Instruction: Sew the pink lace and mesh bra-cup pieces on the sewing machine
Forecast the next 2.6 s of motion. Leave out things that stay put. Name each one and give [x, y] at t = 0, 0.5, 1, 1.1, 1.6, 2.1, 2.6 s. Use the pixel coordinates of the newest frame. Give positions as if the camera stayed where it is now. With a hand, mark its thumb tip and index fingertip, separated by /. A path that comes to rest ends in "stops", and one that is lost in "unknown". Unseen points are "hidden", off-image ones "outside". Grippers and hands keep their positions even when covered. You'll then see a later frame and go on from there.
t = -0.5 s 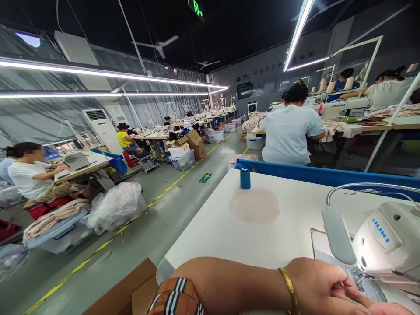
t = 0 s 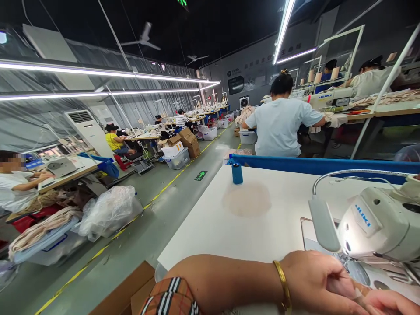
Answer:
sheer pale pink mesh cup piece: [358, 296] outside outside outside outside outside outside
left hand: outside/[343, 296] [365, 302]/[351, 299] [367, 281]/[351, 283] [368, 281]/[353, 284] [367, 280]/[353, 280] [372, 285]/[358, 283] [395, 308]/[360, 301]

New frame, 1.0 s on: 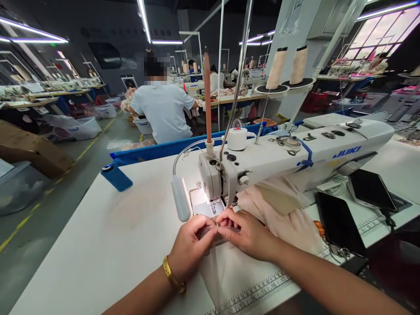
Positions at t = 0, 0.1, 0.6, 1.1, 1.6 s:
left hand: [219, 228]/[215, 236] [219, 228]/[216, 235] [219, 228]/[215, 232] [221, 228]/[218, 231] [228, 238]/[217, 248]
right hand: [219, 230]/[218, 227] [219, 230]/[219, 229] [222, 224]/[223, 232] [222, 226]/[224, 234] [223, 237]/[229, 241]

